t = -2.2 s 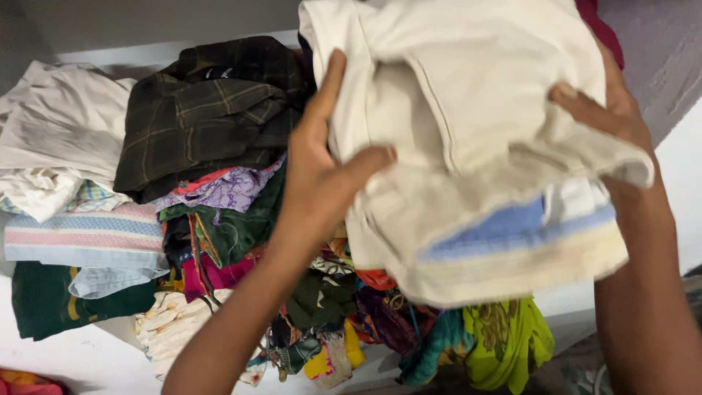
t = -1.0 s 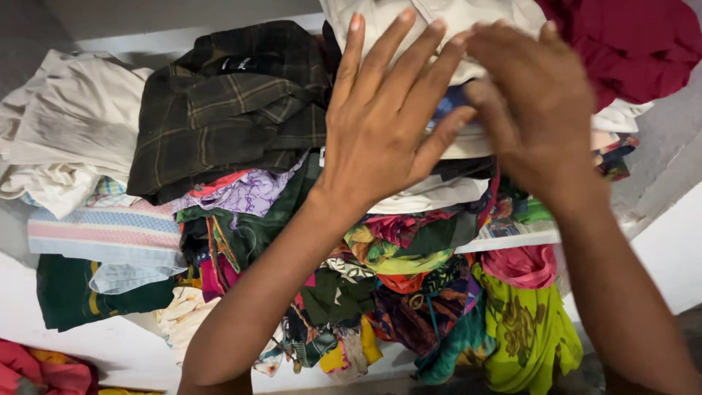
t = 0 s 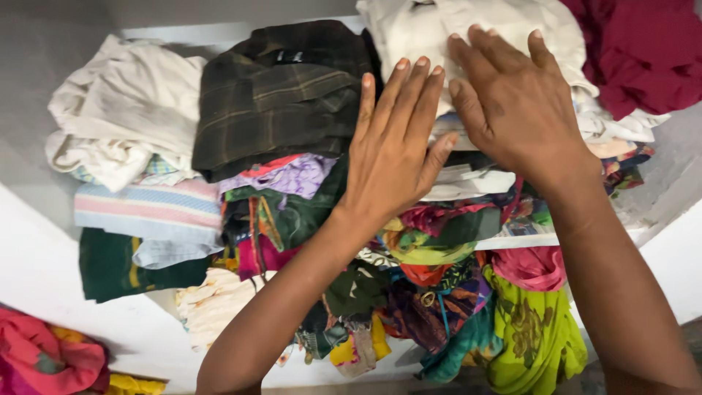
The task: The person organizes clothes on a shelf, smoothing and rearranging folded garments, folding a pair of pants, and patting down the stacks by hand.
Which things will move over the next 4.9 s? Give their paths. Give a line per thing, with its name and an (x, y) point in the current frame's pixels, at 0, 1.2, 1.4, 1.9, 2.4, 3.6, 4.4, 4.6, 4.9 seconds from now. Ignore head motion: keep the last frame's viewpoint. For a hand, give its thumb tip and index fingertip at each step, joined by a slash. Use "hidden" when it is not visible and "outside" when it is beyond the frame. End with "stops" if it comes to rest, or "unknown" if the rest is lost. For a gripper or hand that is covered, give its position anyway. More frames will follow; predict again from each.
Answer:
folded cream pants with blue striped cloth: (472, 55) (505, 82) (505, 82) (505, 82) (505, 82) (518, 66) (539, 71) stops
dark plaid shirt: (283, 99) (263, 109) (268, 105) (283, 98) (295, 82) stops
left hand: (448, 134)/(435, 77) (327, 203)/(289, 117) (319, 196)/(287, 125) (321, 192)/(288, 131) (326, 193)/(279, 126) (349, 176)/(320, 130) (443, 230)/(450, 169) (442, 218)/(458, 143) (440, 201)/(464, 124)
right hand: (454, 85)/(457, 43) (307, 159)/(308, 107) (302, 163)/(309, 113) (308, 155)/(320, 106) (359, 191)/(353, 149) (440, 159)/(454, 107) (453, 184)/(500, 141) (465, 179)/(512, 130) (467, 170)/(514, 117)

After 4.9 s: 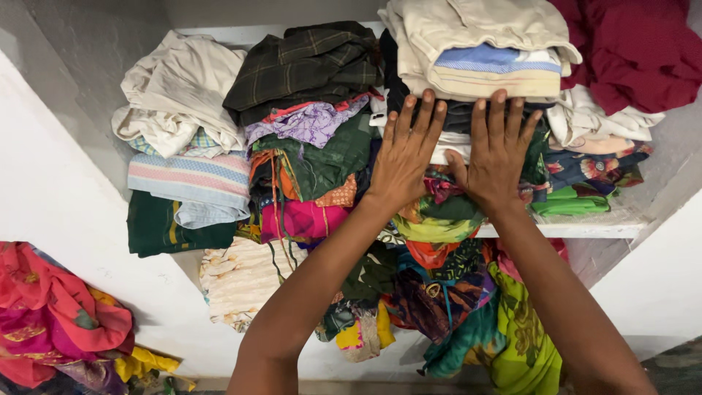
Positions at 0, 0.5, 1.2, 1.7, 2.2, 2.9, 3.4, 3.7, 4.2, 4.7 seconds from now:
folded cream pants with blue striped cloth: (483, 46) (483, 46) (486, 44) (482, 25) (478, 40) (480, 44) (476, 39) stops
left hand: (425, 177)/(440, 104) (427, 168)/(439, 100) (438, 170)/(438, 106) (431, 170)/(434, 107) (431, 173)/(433, 109) (434, 172)/(432, 112) (427, 174)/(433, 115) (424, 173)/(443, 118) (421, 172)/(445, 114) (472, 168)/(490, 101)
right hand: (447, 148)/(482, 102) (449, 149)/(475, 102) (447, 120)/(474, 64) (466, 71)/(495, 14) (449, 81)/(476, 26) (436, 126)/(476, 63) (453, 153)/(480, 109) (450, 154)/(475, 110) (438, 153)/(469, 101) (450, 143)/(475, 97)

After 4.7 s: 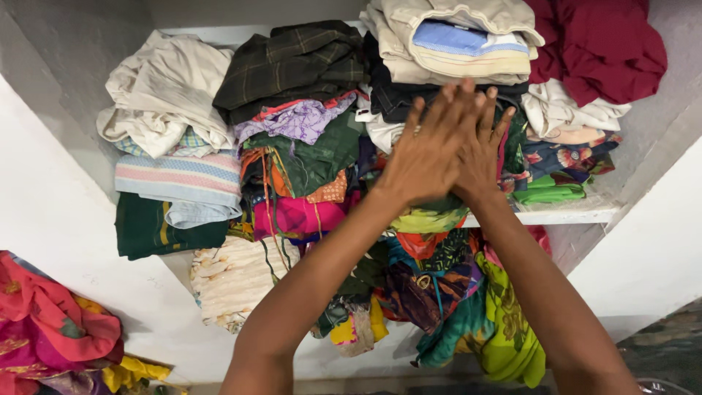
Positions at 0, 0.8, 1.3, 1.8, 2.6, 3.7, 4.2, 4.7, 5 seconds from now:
left hand: (453, 162)/(466, 96) (454, 140)/(432, 73) (439, 130)/(423, 72) (439, 130)/(428, 73) (411, 149)/(406, 93) (340, 156)/(312, 104) (341, 154)/(313, 102) (337, 134)/(310, 85) (335, 127)/(309, 80)
right hand: (431, 139)/(452, 95) (458, 131)/(486, 91) (433, 107)/(459, 61) (436, 105)/(462, 62) (414, 116)/(430, 69) (373, 120)/(393, 76) (373, 118)/(393, 75) (371, 120)/(390, 77) (369, 122)/(389, 80)

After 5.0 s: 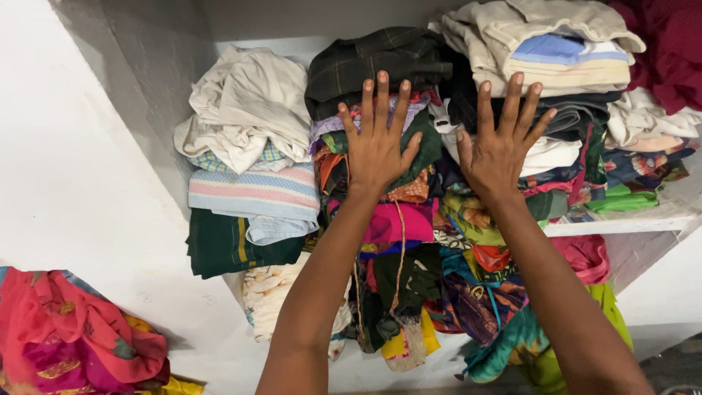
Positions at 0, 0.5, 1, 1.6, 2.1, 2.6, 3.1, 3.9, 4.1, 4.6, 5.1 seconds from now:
dark plaid shirt: (376, 68) (376, 68) (371, 76) (370, 64) (382, 82) (376, 83) (383, 77) (409, 76) stops
left hand: (419, 132)/(404, 84) (415, 140)/(390, 95) (400, 148)/(388, 131) (399, 152)/(392, 136) (398, 154)/(396, 139) (417, 146)/(413, 118) (403, 136)/(377, 95) (451, 149)/(441, 100) (484, 188)/(484, 153) (464, 171)/(506, 149) (460, 180)/(503, 145)
right hand: (459, 127)/(486, 84) (422, 126)/(433, 84) (378, 115)/(365, 54) (386, 92)/(385, 47) (419, 107)/(396, 71) (401, 126)/(392, 94) (415, 136)/(408, 98) (481, 131)/(504, 74) (497, 149)/(508, 98) (500, 241)/(502, 204) (502, 240)/(495, 232)

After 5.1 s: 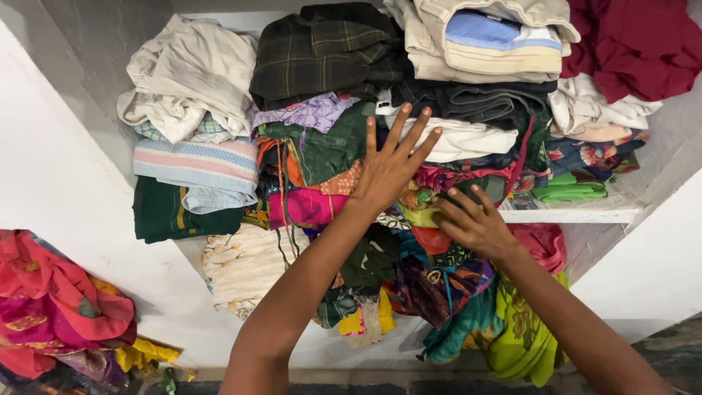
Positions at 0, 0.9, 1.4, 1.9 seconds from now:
left hand: (403, 162)/(439, 128) (412, 172)/(442, 145) (418, 199)/(442, 158) (401, 165)/(392, 112)
right hand: (444, 224)/(436, 216) (445, 201)/(440, 193) (445, 226)/(437, 208) (414, 129)/(446, 82)

